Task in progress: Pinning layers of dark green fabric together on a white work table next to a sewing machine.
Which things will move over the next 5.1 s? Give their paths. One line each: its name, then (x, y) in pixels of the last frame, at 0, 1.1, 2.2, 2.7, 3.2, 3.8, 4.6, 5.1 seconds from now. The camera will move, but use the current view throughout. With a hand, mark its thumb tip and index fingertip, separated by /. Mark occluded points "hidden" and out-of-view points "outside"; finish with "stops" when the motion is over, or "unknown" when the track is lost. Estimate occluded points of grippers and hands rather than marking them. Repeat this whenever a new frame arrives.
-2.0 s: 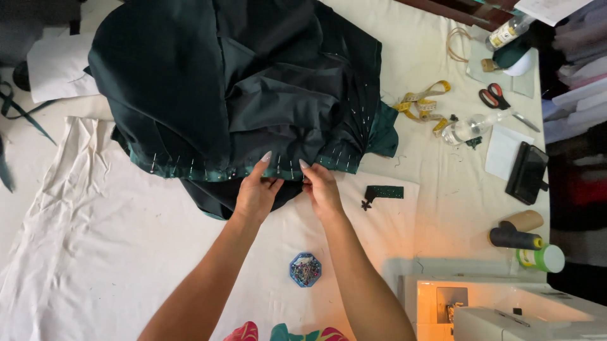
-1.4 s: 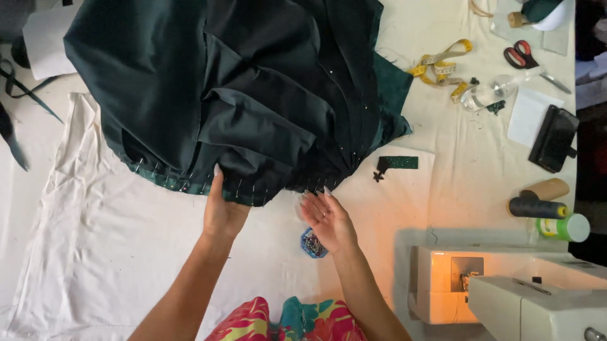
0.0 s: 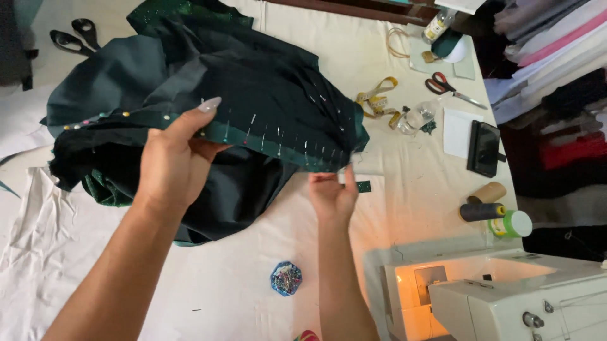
dark green satin garment: (213, 123) (179, 142) (183, 143) (180, 143) (180, 144) (179, 145) stops
left hand: (211, 103)/(215, 99) (183, 210)/(182, 203) (262, 190)/(265, 200) (270, 195)/(270, 201) (271, 194)/(270, 202) (273, 195)/(265, 211) (271, 199)/(271, 213) (261, 209)/(260, 213)
right hand: (351, 162)/(338, 167) (286, 221)/(292, 213) (274, 210)/(285, 201) (277, 205)/(281, 209) (280, 209)/(284, 210) (279, 215)/(281, 219) (268, 212)/(268, 211) (291, 274)/(290, 284)

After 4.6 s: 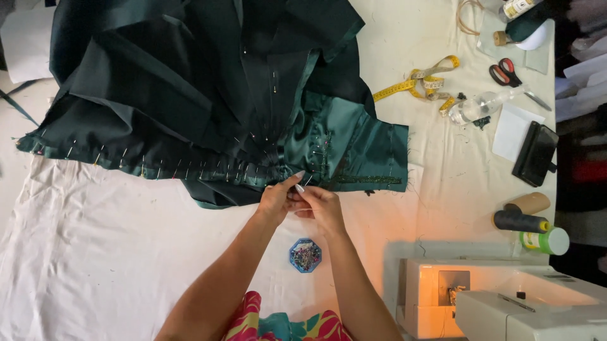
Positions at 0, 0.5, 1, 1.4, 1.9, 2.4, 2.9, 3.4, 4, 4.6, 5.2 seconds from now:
dark green satin garment: (213, 102) (213, 104) (215, 102) (214, 102) (212, 99) (215, 100) (212, 97) (212, 96) (215, 97) (213, 105) (207, 88)
left hand: (303, 174)/(299, 189) (291, 184)/(290, 187) (272, 171)/(276, 174) (278, 170)/(280, 185) (282, 170)/(277, 181) (240, 172)/(248, 168) (253, 166)/(249, 184) (255, 168)/(248, 182) (260, 175)/(251, 192) (216, 175)/(222, 172) (224, 170)/(225, 181)
right hand: (300, 189)/(299, 188) (316, 259)/(313, 269) (284, 197)/(285, 192) (277, 180)/(277, 185) (287, 224)/(285, 228) (301, 250)/(300, 245) (263, 190)/(264, 194) (260, 200)/(260, 199) (258, 196)/(258, 198) (279, 237)/(280, 237) (234, 212)/(234, 212)

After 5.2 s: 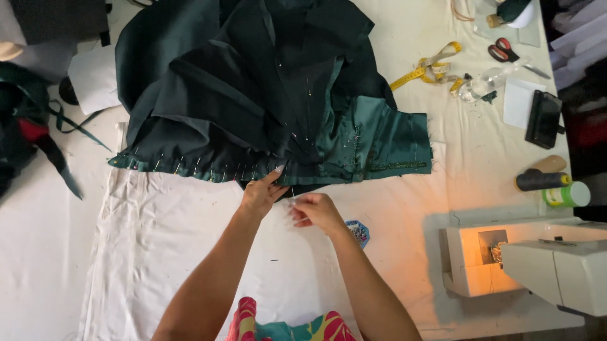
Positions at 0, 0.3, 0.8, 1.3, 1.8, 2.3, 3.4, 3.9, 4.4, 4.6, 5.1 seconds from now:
dark green satin garment: (264, 97) (261, 94) (261, 99) (268, 102) (279, 104) (276, 115) (275, 118) (272, 122) (272, 114) (268, 111) (273, 109)
left hand: (284, 166)/(282, 177) (285, 171)/(281, 180) (277, 169)/(279, 170) (260, 168)/(262, 163) (297, 179)/(291, 174) (321, 186)/(322, 185) (319, 188)/(320, 186) (319, 189)/(320, 186) (325, 185)/(324, 185) stops
right hand: (294, 203)/(292, 204) (284, 184)/(284, 184) (347, 240)/(345, 240) (412, 179)/(433, 185) (462, 163)/(469, 165) (347, 227)/(349, 220) (334, 250)/(336, 245) (364, 253)/(369, 255) (335, 199)/(341, 194) (336, 193)/(339, 193) (341, 198)/(341, 199)

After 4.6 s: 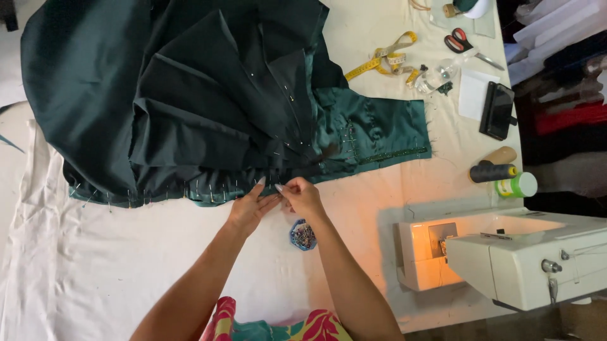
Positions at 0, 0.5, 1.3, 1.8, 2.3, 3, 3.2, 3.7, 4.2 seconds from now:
left hand: (263, 182)/(266, 184) (262, 180)/(267, 184) (245, 179)/(249, 176) (254, 185)/(254, 191) (235, 187)/(243, 180) (228, 184)/(233, 191) (223, 182)/(231, 189) (210, 183)/(223, 188) (207, 191)/(206, 204)
right hand: (280, 188)/(284, 188) (281, 194)/(283, 195) (300, 236)/(306, 233) (258, 202)/(258, 204) (293, 217)/(290, 212) (238, 206)/(239, 204) (239, 212)/(240, 208) (267, 235)/(268, 235) (219, 209)/(221, 208)

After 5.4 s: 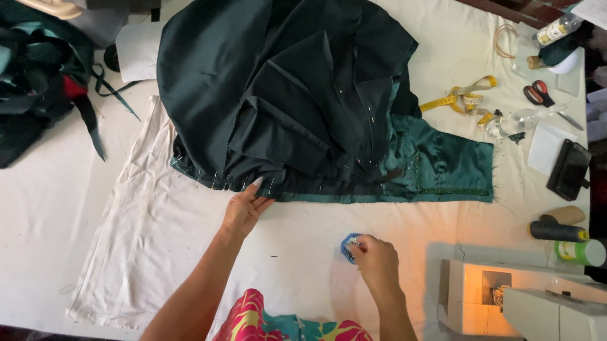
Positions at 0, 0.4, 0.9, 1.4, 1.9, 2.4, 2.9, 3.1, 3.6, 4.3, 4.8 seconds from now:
dark green satin garment: (302, 109) (299, 108) (297, 108) (286, 118) (296, 117) (299, 117) (293, 112) (290, 113) (293, 110) (287, 110) (285, 111)
left hand: (259, 181)/(265, 180) (263, 184)/(261, 185) (257, 185)/(257, 194) (248, 183)/(250, 183) (222, 196)/(219, 183) (213, 187)/(213, 180) (228, 179)/(226, 180) (228, 184)/(226, 185) (228, 184)/(226, 186) (219, 188)/(220, 192) (212, 199)/(218, 189)
right hand: (350, 245)/(353, 251) (265, 194)/(265, 195) (253, 196)/(253, 197) (351, 250)/(349, 251) (349, 267)/(372, 229) (241, 208)/(247, 196) (224, 216)/(227, 214) (226, 196)/(228, 196) (212, 209)/(214, 209) (216, 196)/(219, 194) (223, 195)/(224, 194)

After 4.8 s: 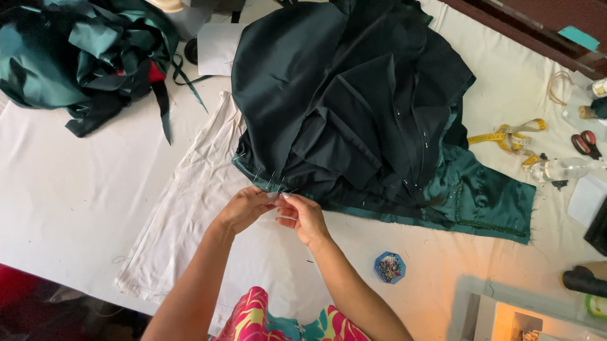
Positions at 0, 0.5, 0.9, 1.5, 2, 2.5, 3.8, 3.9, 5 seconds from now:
dark green satin garment: (357, 125) (356, 125) (356, 125) (356, 124) (358, 123) (359, 124) (358, 131) (356, 130) (405, 132)
left hand: (276, 197)/(282, 188) (274, 195)/(277, 186) (272, 195)/(277, 186) (273, 186)/(276, 188) (276, 188)/(278, 192) (278, 190)/(282, 191) (248, 167)/(250, 170) (249, 166)/(250, 170) (378, 198)/(381, 197)
right hand: (283, 194)/(281, 194) (282, 192)/(279, 193) (281, 191)/(279, 192) (276, 191)/(279, 192) (278, 197)/(280, 197) (283, 218)/(284, 215) (365, 233)/(360, 229) (362, 213)/(351, 218) (396, 217)/(396, 216)

